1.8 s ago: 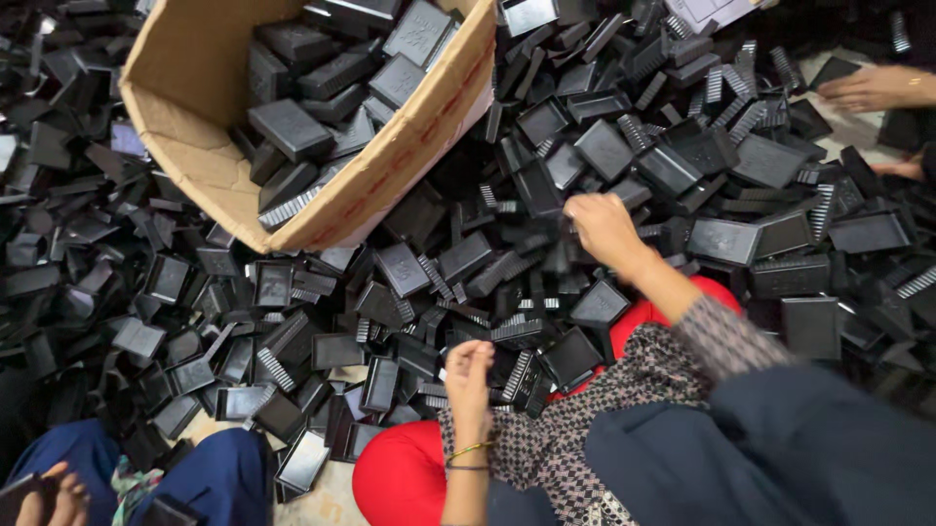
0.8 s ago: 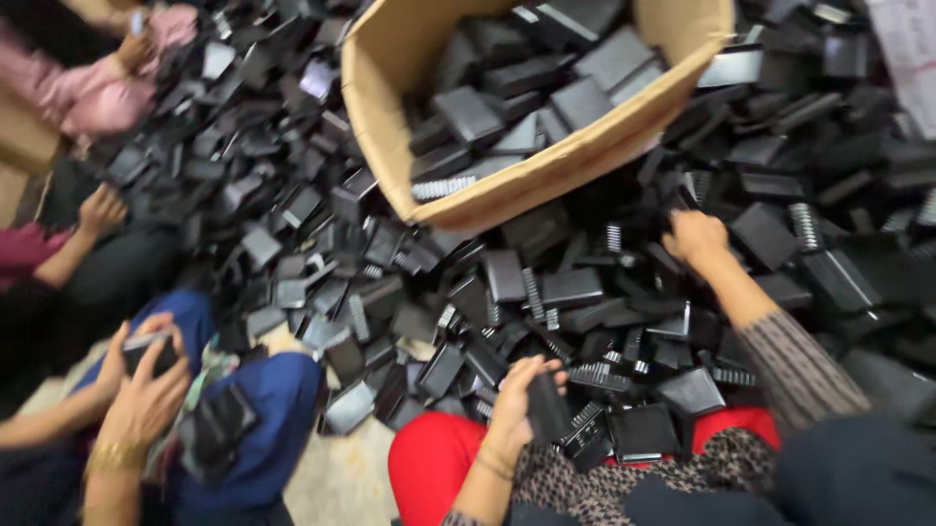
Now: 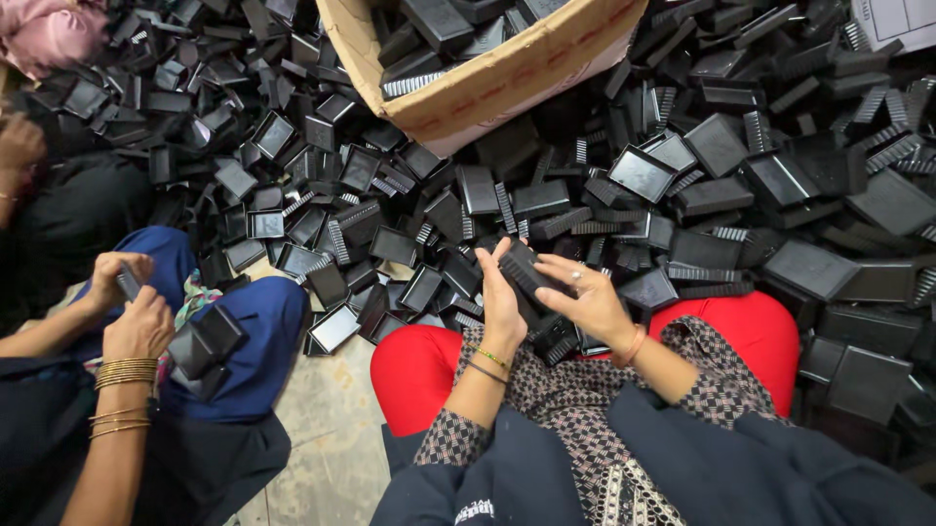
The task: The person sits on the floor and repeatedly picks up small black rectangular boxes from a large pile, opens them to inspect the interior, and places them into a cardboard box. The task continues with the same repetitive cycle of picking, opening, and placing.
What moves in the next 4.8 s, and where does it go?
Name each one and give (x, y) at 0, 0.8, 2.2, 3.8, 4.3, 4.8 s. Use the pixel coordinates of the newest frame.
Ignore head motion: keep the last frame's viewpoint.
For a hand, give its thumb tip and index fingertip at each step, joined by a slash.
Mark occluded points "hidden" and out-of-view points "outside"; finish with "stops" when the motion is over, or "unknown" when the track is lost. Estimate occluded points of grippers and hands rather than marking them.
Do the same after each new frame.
black plastic box half: (524, 289) (497, 89) hidden hidden hidden hidden
black plastic box lid: (532, 272) (491, 76) hidden hidden hidden hidden
black plastic box half: hidden hidden hidden hidden (367, 141) (400, 163)
left hand: (476, 254)/(510, 237) (421, 250)/(429, 221) (502, 283)/(496, 278) (424, 215)/(418, 208) (409, 233)/(407, 232) (420, 234)/(421, 233)
right hand: (543, 294)/(539, 266) (524, 133)/(539, 105) (611, 173)/(620, 152) unknown

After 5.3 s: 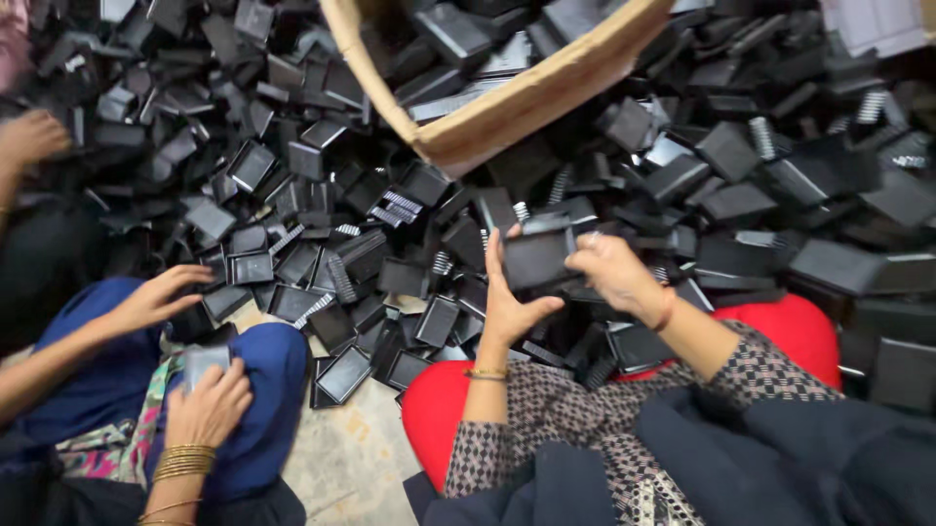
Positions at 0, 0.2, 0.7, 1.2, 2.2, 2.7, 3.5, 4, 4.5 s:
black plastic box half: (537, 259) (539, 313) (515, 356) (554, 321) (575, 347) (588, 348) hidden hidden hidden
black plastic box lid: hidden hidden hidden (595, 190) (582, 344) (590, 341) hidden hidden hidden
black plastic box half: hidden hidden hidden hidden hidden hidden (586, 226) (549, 366) (580, 363)
black plastic box lid: hidden hidden hidden hidden hidden hidden hidden (570, 320) (584, 357)
left hand: (551, 290)/(492, 235) (546, 311)/(509, 271) (447, 342)/(497, 307) (571, 313)/(557, 310) (518, 314)/(551, 302) (550, 310)/(546, 330) (519, 333)/(502, 321) (523, 342)/(515, 313) (560, 330)/(559, 326)
right hand: (569, 264)/(564, 262) (567, 324)/(563, 325) (547, 221)/(542, 184) (596, 211)/(607, 200) (588, 378)/(577, 340) (602, 369)/(601, 347) (608, 225)/(602, 219) (572, 350)/(576, 308) (584, 371)/(587, 344)

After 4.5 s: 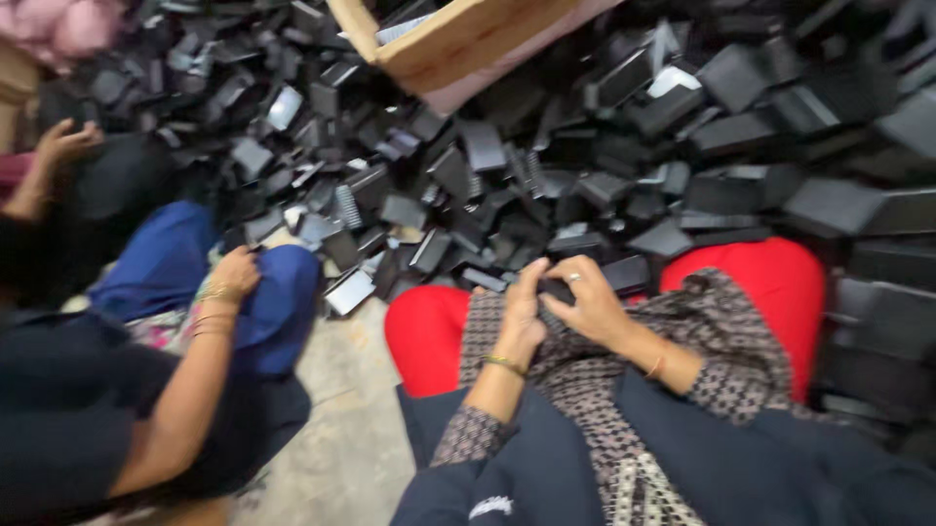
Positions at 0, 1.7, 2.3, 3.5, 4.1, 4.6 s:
small black plastic box: hidden hidden (557, 296) (560, 254) (560, 255) hidden
left hand: (540, 263)/(545, 262) (475, 268)/(476, 259) (546, 265)/(538, 249) (529, 231)/(546, 229) (556, 245)/(539, 212) (414, 275)/(406, 269)

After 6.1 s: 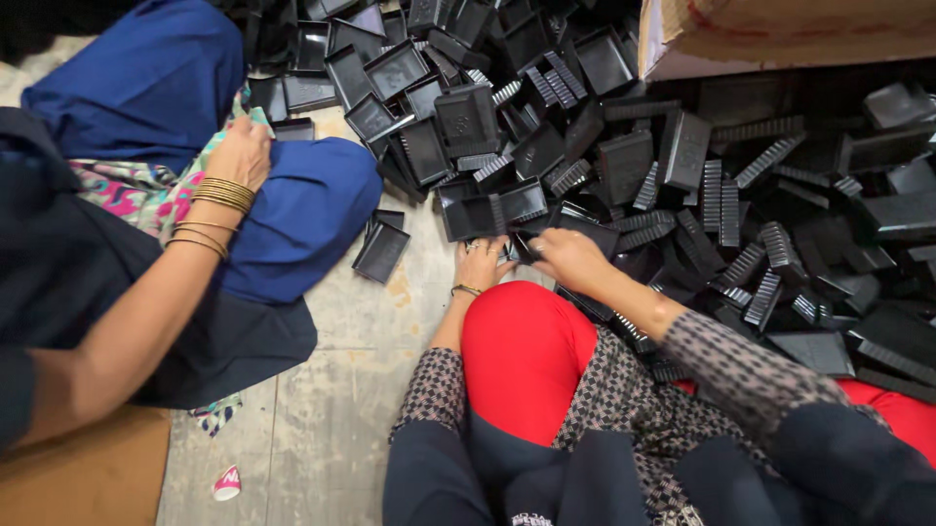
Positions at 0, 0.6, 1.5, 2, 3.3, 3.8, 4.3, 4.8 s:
black plastic box half: (524, 245) (513, 247) (669, 211) (771, 329) (572, 336) (616, 336) (663, 363) hidden
black plastic box lid: hidden hidden hidden hidden (704, 304) (662, 360) (666, 359) hidden
left hand: (517, 259)/(507, 234) (506, 254)/(501, 244) (558, 214)/(538, 209) (744, 300)/(730, 316) (552, 306)/(570, 287) (587, 290)/(624, 280) (684, 357)/(672, 301) (591, 291)/(591, 277)
right hand: (539, 267)/(535, 241) (522, 269)/(533, 261) (678, 234)/(698, 232) (781, 334)/(802, 322) (675, 324)/(704, 305) (659, 391)/(671, 349) (686, 383)/(679, 346) unknown

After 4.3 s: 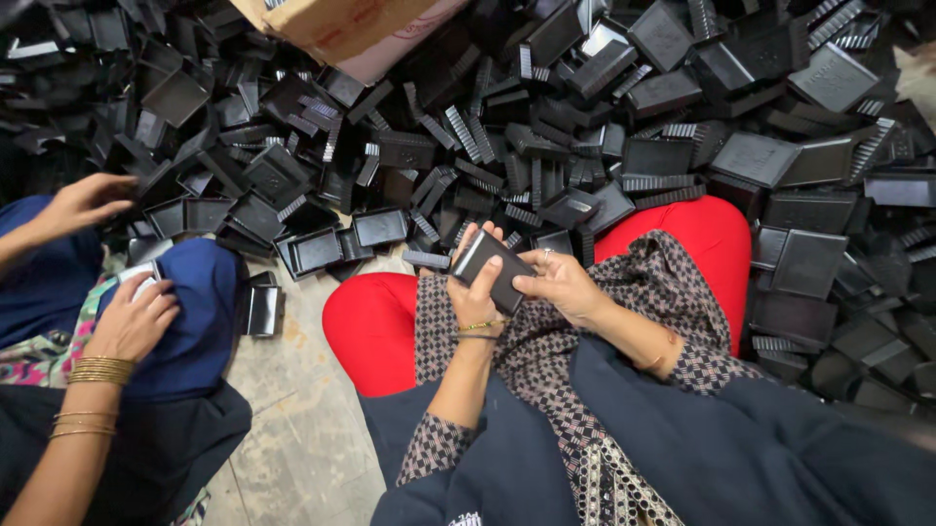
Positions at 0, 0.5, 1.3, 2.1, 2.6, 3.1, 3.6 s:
black plastic box half: hidden hidden (467, 300) (469, 299) (464, 296) (492, 276) (623, 252)
black plastic box lid: hidden hidden hidden hidden hidden (794, 274) (659, 269)
left hand: (494, 258)/(472, 222) (429, 250)/(427, 240) (448, 273)/(449, 256) (451, 265)/(456, 259) (449, 259)/(460, 256) (482, 232)/(497, 233) (598, 201)/(635, 216)

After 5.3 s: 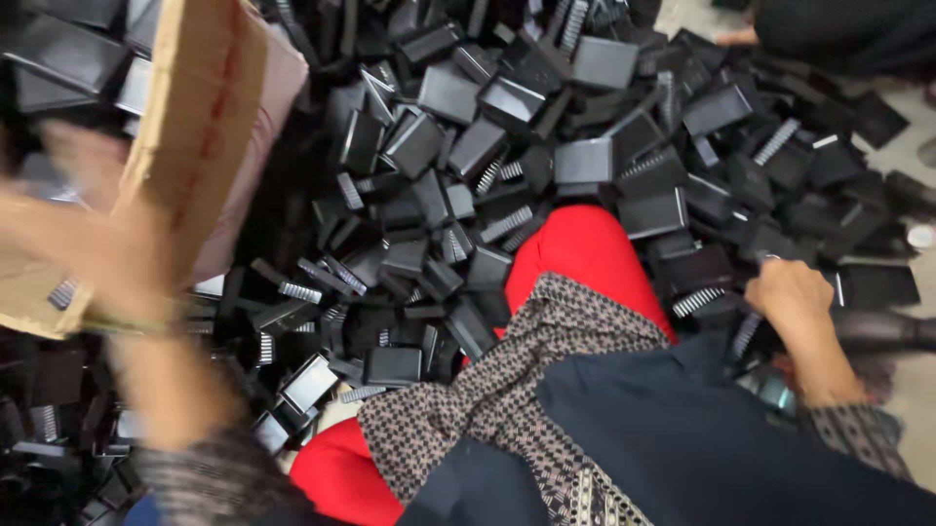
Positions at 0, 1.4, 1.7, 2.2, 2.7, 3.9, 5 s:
black plastic box half: hidden (359, 347) (369, 348) (426, 357) (403, 371) (397, 326) hidden
black plastic box lid: hidden hidden (388, 202) (399, 329) (414, 323) (387, 306) hidden
left hand: (145, 127)/(88, 125) (325, 335)/(323, 318) (344, 331)/(330, 321) (378, 318)/(414, 300) (357, 327)/(383, 318) (334, 323)/(368, 285) (301, 375)/(316, 349)
right hand: (752, 277)/(766, 268) (394, 166)/(377, 131) (393, 224)/(387, 208) (400, 347)/(394, 320) (449, 339)/(407, 318) (402, 328)/(384, 293) (331, 263)/(334, 247)

